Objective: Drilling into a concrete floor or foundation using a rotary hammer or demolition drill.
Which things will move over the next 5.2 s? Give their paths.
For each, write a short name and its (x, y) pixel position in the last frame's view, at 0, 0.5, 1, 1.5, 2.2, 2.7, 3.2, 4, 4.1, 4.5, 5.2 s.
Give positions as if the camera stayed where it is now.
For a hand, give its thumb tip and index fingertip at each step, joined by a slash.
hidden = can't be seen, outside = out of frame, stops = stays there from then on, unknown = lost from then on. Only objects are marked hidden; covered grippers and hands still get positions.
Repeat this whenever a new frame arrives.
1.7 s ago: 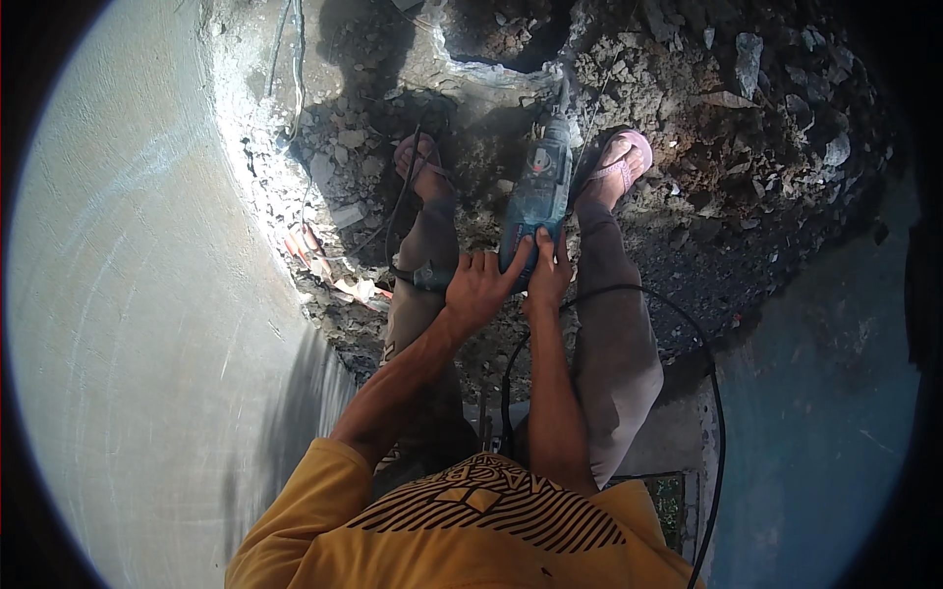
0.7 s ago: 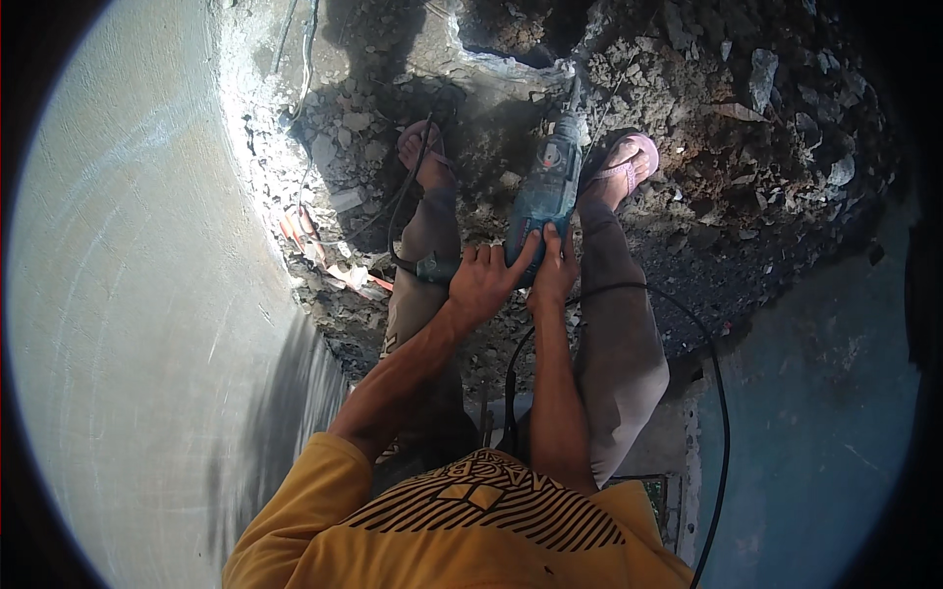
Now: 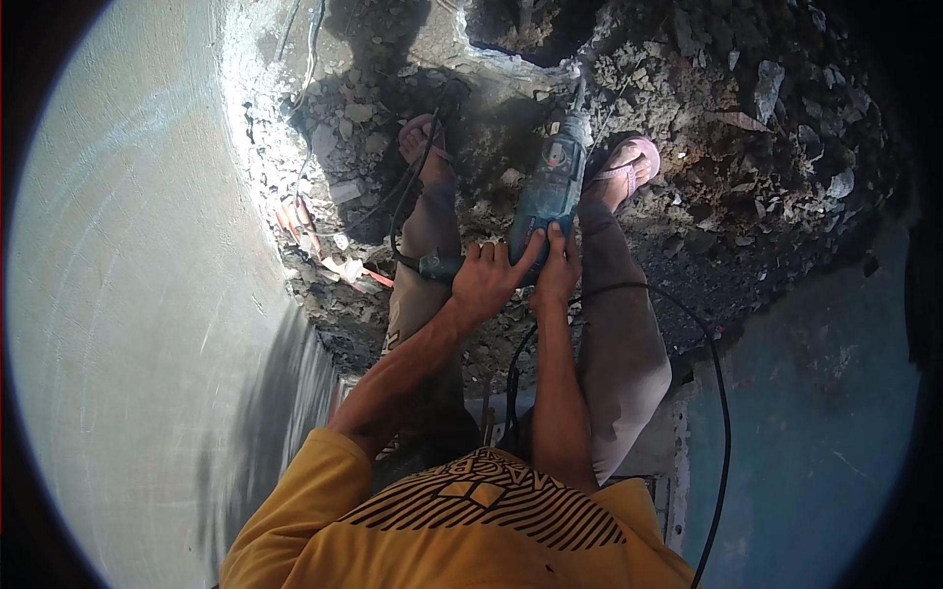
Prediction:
teal corded rotary hammer drill: (548, 197) (548, 192) (552, 190) (553, 189) (570, 147) (529, 114) (533, 240) (534, 202) (541, 202) (540, 200) (548, 192)
left hand: (511, 264)/(539, 233) (504, 265)/(534, 230) (508, 263)/(539, 225) (511, 262)/(542, 224) (533, 215)/(570, 168) (486, 198)/(533, 133) (475, 334)/(513, 278) (502, 271)/(536, 212) (510, 278)/(541, 219) (500, 277)/(529, 211) (513, 266)/(531, 203)
right hand: (557, 225)/(564, 221) (553, 221)/(565, 218) (558, 216)/(561, 220) (561, 215)/(558, 217) (584, 159)/(576, 170) (546, 133)/(572, 108) (523, 267)/(547, 235) (558, 216)/(565, 193) (562, 217)/(570, 193) (553, 222)/(566, 201) (563, 209)/(577, 195)

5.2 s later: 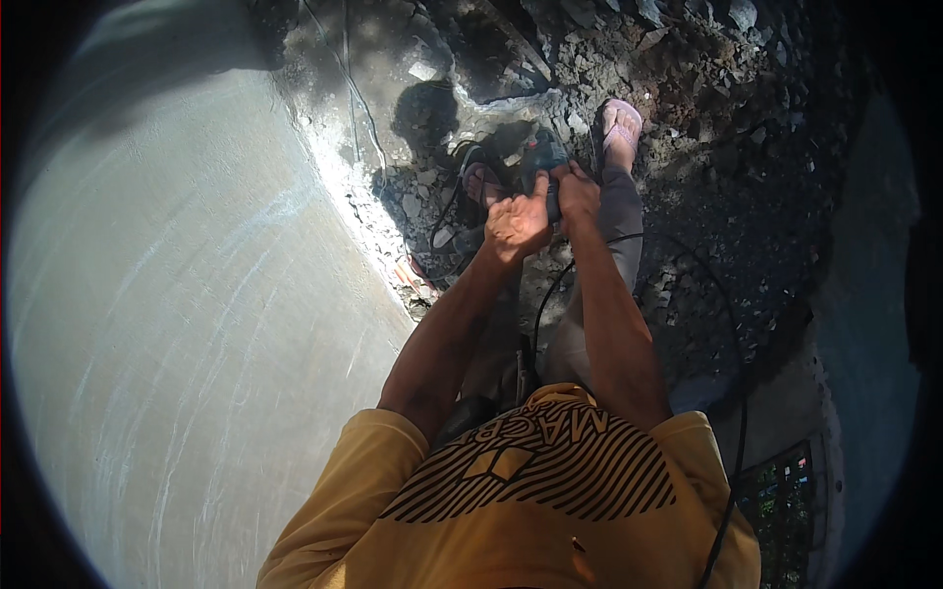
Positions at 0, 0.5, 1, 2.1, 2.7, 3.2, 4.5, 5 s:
teal corded rotary hammer drill: (544, 163) (544, 164) (555, 167) (563, 178) (561, 189) (561, 195) stops
left hand: (542, 218)/(536, 175) (550, 227)/(542, 175) (568, 232)/(556, 184) (582, 248)/(563, 198) (564, 259)/(556, 216) (561, 268)/(550, 224) (569, 280)/(545, 234) (567, 278)/(545, 233)
right hand: (557, 169)/(574, 160) (559, 171)/(575, 163) (575, 179)/(587, 170) (580, 192)/(588, 185) (571, 208)/(585, 197) (565, 220)/(580, 204) (562, 231)/(578, 214) (560, 230)/(577, 212)

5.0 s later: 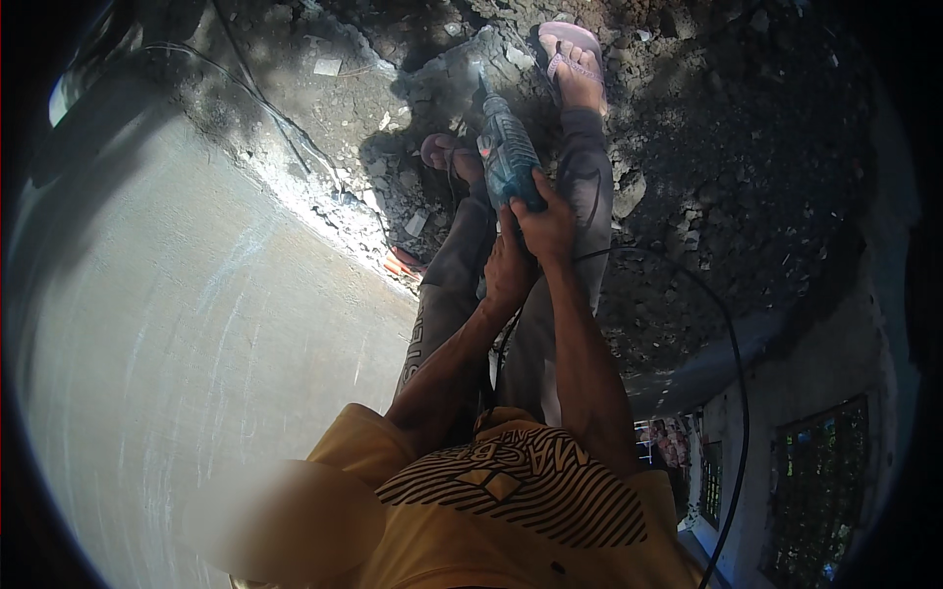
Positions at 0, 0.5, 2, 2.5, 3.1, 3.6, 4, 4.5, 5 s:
teal corded rotary hammer drill: (510, 162) (509, 161) (507, 161) (508, 159) (509, 161) (509, 165) (452, 197) (424, 232) (390, 187)
left hand: (543, 253)/(499, 206) (543, 253)/(498, 208) (542, 252)/(495, 206) (545, 246)/(500, 202) (556, 245)/(504, 203) (541, 255)/(513, 206) (471, 287)/(460, 237) (459, 323)/(424, 278) (461, 247)/(409, 228)
right hand: (516, 199)/(537, 170) (516, 200)/(537, 172) (512, 198)/(533, 168) (514, 194)/(537, 164) (521, 194)/(546, 165) (524, 195)/(549, 166) (477, 223)/(496, 192) (438, 260)/(464, 216) (397, 232)/(396, 192)

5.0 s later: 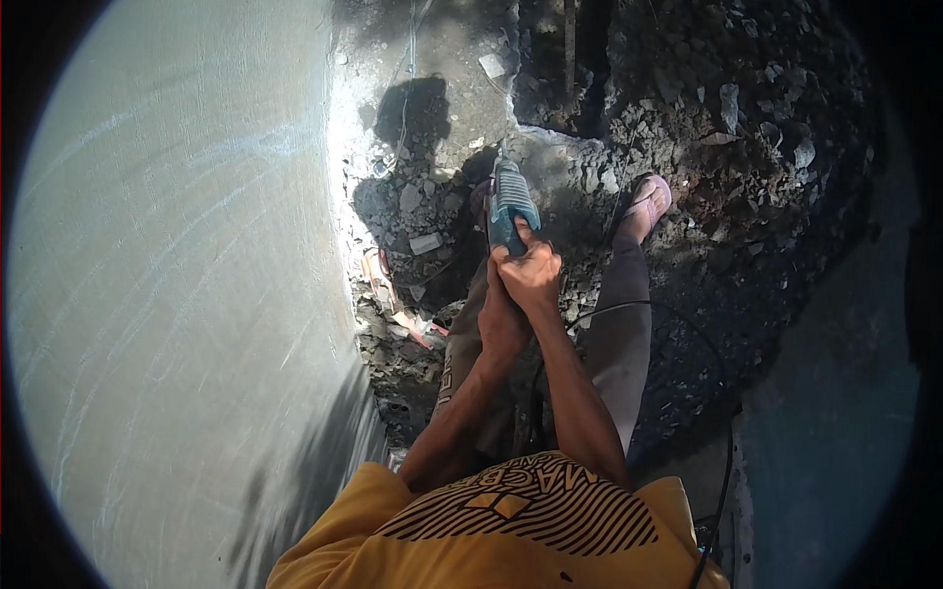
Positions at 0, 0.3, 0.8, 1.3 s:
teal corded rotary hammer drill: (510, 211) (504, 210) (483, 204) (489, 196)
left hand: (531, 294)/(496, 252) (541, 260)/(485, 246) (510, 254)/(456, 225) (515, 234)/(471, 214)
right hand: (497, 251)/(513, 219) (509, 263)/(526, 204) (496, 314)/(522, 252) (508, 300)/(519, 248)

